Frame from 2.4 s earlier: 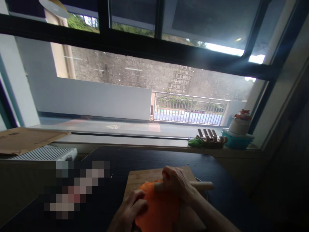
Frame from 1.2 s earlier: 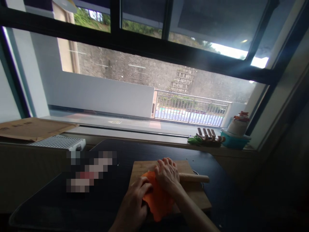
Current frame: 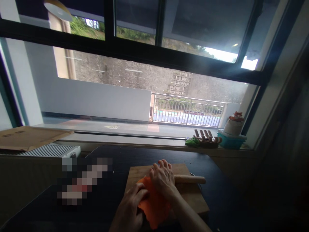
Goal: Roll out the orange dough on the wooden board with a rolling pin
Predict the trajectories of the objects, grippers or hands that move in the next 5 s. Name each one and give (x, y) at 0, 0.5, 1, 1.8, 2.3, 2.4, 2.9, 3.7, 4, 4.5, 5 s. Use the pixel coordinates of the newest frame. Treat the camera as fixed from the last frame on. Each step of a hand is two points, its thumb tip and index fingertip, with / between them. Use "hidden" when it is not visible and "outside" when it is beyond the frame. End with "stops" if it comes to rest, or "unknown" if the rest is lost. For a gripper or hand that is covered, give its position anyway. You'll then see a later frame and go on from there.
wooden rolling pin: (178, 179) (178, 175) (177, 171) (179, 179) (179, 176) (179, 178) (178, 172) (178, 172) (179, 177) (182, 180) (179, 177)
flat orange dough: (154, 201) (155, 201) (156, 199) (154, 201) (155, 201) (155, 201) (155, 194) (151, 188) (151, 194) stops
left hand: (137, 210)/(151, 195) (136, 210)/(150, 195) (135, 212)/(151, 197) (137, 211)/(151, 197) (136, 210)/(151, 197) (137, 210)/(151, 196) (130, 206)/(147, 195) (138, 186)/(137, 171) (139, 181)/(133, 167) (139, 183)/(137, 168) (140, 183)/(137, 169)
right hand: (152, 168)/(153, 167) (151, 162)/(153, 162) (151, 160)/(153, 161) (151, 168)/(152, 167) (151, 163)/(153, 164) (150, 167)/(151, 166) (155, 157)/(156, 160) (168, 160)/(168, 169) (161, 166)/(162, 170) (157, 175)/(156, 168) (155, 168)/(156, 163)

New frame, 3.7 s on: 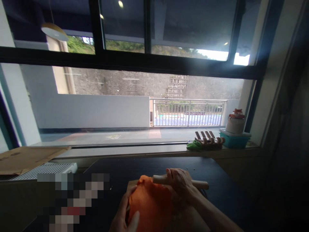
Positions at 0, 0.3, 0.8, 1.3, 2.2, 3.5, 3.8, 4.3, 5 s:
wooden rolling pin: (181, 182) (182, 188) (185, 191) (183, 187) (185, 187) (184, 184) (180, 177) (186, 180) (183, 184)
flat orange dough: (151, 204) (152, 211) (151, 212) (152, 213) (150, 211) (151, 213) (151, 211) (150, 204) (149, 211)
left hand: (136, 204)/(135, 186) (137, 197)/(131, 181) (138, 200)/(135, 182) (139, 200)/(135, 183) (139, 201)/(134, 178) (139, 196)/(133, 181) (144, 197)/(141, 183) (145, 200)/(142, 186) (142, 199)/(133, 180)
right hand: (169, 169)/(170, 179) (162, 177)/(163, 180) (158, 188)/(157, 179) (155, 180)/(156, 173) (162, 176)/(162, 178) (159, 175)/(159, 169) (160, 162)/(159, 166) (170, 165)/(169, 175) (160, 178)/(160, 175)

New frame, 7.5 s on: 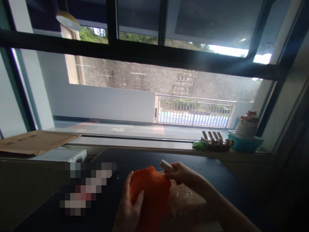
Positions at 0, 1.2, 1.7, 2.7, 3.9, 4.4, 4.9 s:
wooden rolling pin: (182, 178) (193, 181) (188, 187) hidden (189, 192) (189, 193) (187, 181)
flat orange dough: (151, 197) (154, 200) (154, 203) (154, 201) (155, 206) (155, 206) (154, 203)
left hand: (142, 188)/(133, 172) (144, 188)/(135, 173) (145, 190)/(138, 173) (146, 193)/(141, 175) stops
right hand: (166, 176)/(166, 174) (173, 164)/(174, 177) (170, 166)/(169, 169) unknown

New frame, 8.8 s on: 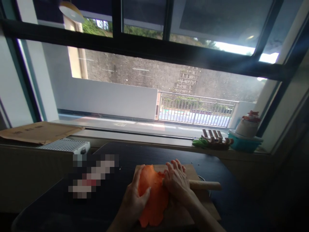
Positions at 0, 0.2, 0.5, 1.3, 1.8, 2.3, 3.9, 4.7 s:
wooden rolling pin: (192, 185) (189, 178) (189, 178) (184, 173) (183, 172) (186, 177) hidden (189, 179)
flat orange dough: (153, 195) (153, 192) (152, 190) (151, 192) (151, 192) (151, 192) (153, 186) (152, 187)
left hand: (148, 185)/(144, 166) (147, 184)/(139, 166) (149, 186)/(146, 176) (145, 179)/(139, 164) (144, 179)/(140, 165) (144, 180)/(141, 166) (142, 180)/(137, 163) (142, 179)/(140, 165)
right hand: (166, 170)/(166, 164) (164, 161)/(164, 158) (167, 159)/(166, 160) (162, 157)/(163, 154) (160, 159)/(162, 152) (161, 164)/(162, 159) unknown

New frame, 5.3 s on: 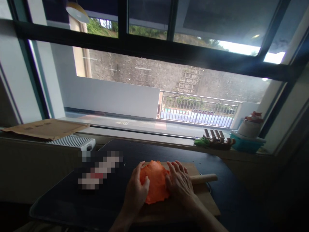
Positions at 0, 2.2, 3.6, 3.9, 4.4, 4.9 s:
wooden rolling pin: (193, 180) hidden (189, 174) (187, 170) (191, 174) (188, 172)
left hand: (145, 176)/(144, 163) (150, 174)/(145, 159) (152, 179)/(150, 168) stops

